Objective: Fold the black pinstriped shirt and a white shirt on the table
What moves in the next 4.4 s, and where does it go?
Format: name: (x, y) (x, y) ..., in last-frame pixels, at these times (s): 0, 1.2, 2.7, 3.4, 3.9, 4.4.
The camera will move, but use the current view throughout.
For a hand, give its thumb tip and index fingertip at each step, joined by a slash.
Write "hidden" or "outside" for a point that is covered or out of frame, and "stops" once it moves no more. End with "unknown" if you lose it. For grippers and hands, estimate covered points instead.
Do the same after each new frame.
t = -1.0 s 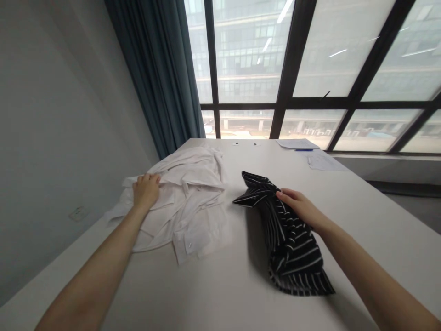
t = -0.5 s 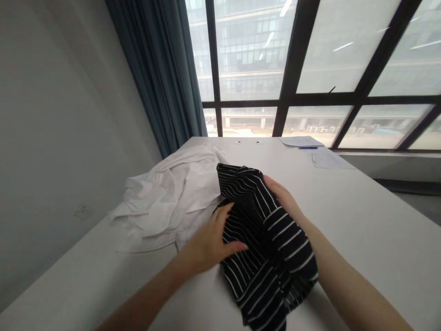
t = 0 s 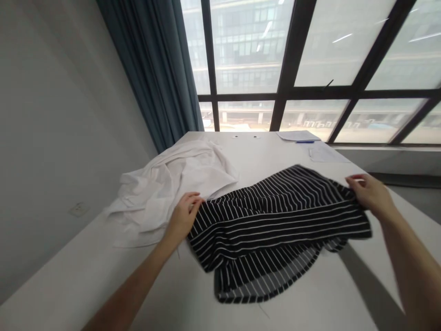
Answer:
black pinstriped shirt: (272, 225) (277, 250) (182, 163) (178, 192) (176, 175) (165, 172)
left hand: (200, 200)/(204, 202) (222, 207)/(227, 204) (175, 120)/(157, 106) (205, 164)/(211, 164) (178, 190)/(185, 180) (122, 166)/(129, 168)
right hand: (346, 177)/(342, 180) (273, 213)/(263, 201) (265, 105)/(260, 105) (281, 192)/(277, 192) (290, 210)/(284, 205) (209, 197)/(199, 186)

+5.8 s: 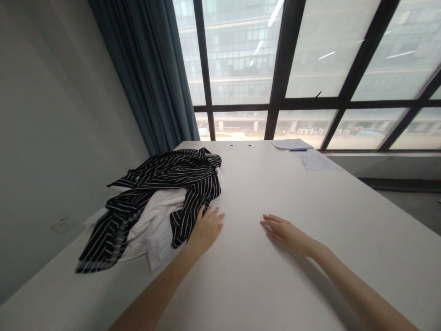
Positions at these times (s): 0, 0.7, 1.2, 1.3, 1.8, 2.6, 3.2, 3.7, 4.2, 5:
black pinstriped shirt: (169, 179) (169, 179) (169, 179) (169, 179) (169, 179) (169, 179) (169, 179) (169, 179) (168, 177) (174, 189)
left hand: (219, 223)/(224, 215) (234, 236)/(240, 225) (233, 237)/(241, 225) unknown

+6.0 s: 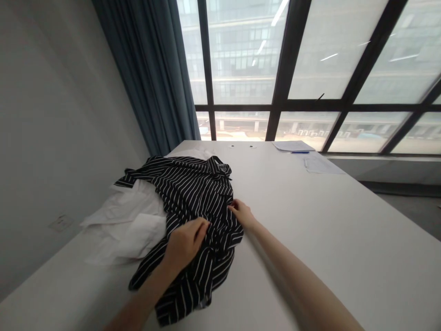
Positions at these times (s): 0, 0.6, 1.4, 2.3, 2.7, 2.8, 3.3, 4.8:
black pinstriped shirt: (196, 211) (196, 222) (211, 220) (220, 219) (231, 220) (231, 220) (245, 229) (247, 253)
left hand: (200, 221)/(203, 221) (177, 214)/(179, 202) (169, 211)/(169, 200) (174, 219)/(174, 207) (176, 220)/(180, 211) (179, 216)/(183, 207) (187, 210)/(190, 206) (168, 270)/(175, 251)
right hand: (228, 206)/(229, 206) (223, 197)/(219, 203) (288, 182)/(292, 182) (291, 219)/(280, 208) (296, 211)/(287, 205) (286, 221)/(277, 216) (330, 253)/(324, 251) (340, 257)/(339, 249)

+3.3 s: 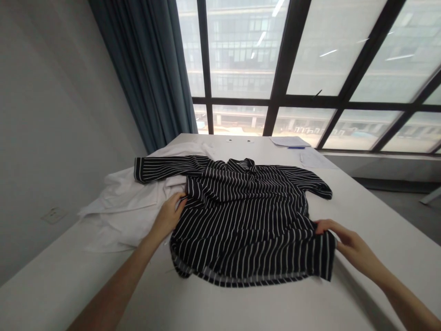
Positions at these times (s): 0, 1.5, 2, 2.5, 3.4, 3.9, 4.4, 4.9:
black pinstriped shirt: (243, 217) (245, 239) (246, 240) (246, 237) (246, 237) (244, 231) stops
left hand: (186, 200)/(189, 197) (169, 254)/(175, 239) (146, 299)/(154, 266) (156, 265)/(155, 261) (215, 278)/(228, 250) (150, 164)/(144, 159) (144, 151)/(135, 148) (171, 161)/(169, 153)
right hand: (321, 237)/(316, 237) (330, 243)/(329, 236) unknown

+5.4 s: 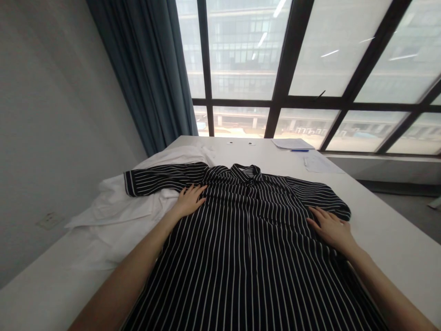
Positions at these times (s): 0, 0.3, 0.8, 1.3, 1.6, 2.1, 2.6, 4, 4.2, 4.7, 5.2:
black pinstriped shirt: (245, 243) (247, 244) (249, 247) (250, 256) (252, 253) (250, 255) stops
left hand: (203, 198)/(205, 187) (210, 189)/(211, 186) (217, 207)/(217, 208) (235, 190)/(233, 191) (241, 193)/(240, 187) (253, 199)/(253, 197) (251, 200)/(255, 196) (248, 195)/(252, 191) (235, 194)/(233, 180) (235, 188)/(237, 188) (232, 185)/(233, 185)
right hand: (308, 216)/(309, 208) (296, 197)/(295, 197) (277, 219)/(272, 207) (268, 197)/(268, 196) (263, 191)/(263, 184) (260, 189)/(259, 185) (261, 189)/(260, 181) (263, 196)/(262, 187) (266, 197)/(261, 187) (262, 192)/(260, 185) (265, 191)/(264, 188)

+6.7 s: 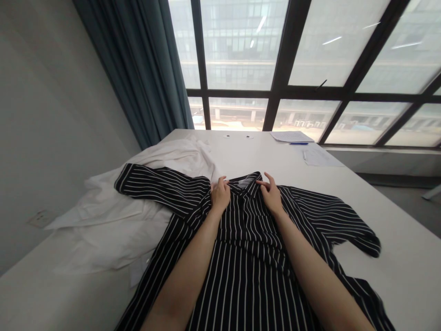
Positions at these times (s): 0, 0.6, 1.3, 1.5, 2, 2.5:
left hand: (225, 185)/(228, 178) (224, 178)/(227, 174) (214, 175)/(213, 177) (214, 171)/(215, 172) (217, 187)/(221, 182) (237, 195)/(233, 187)
right hand: (262, 185)/(264, 173) (263, 189)/(260, 181) (259, 188)/(257, 182) (258, 190)/(256, 183) (259, 189)/(258, 182) (269, 190)/(261, 183)

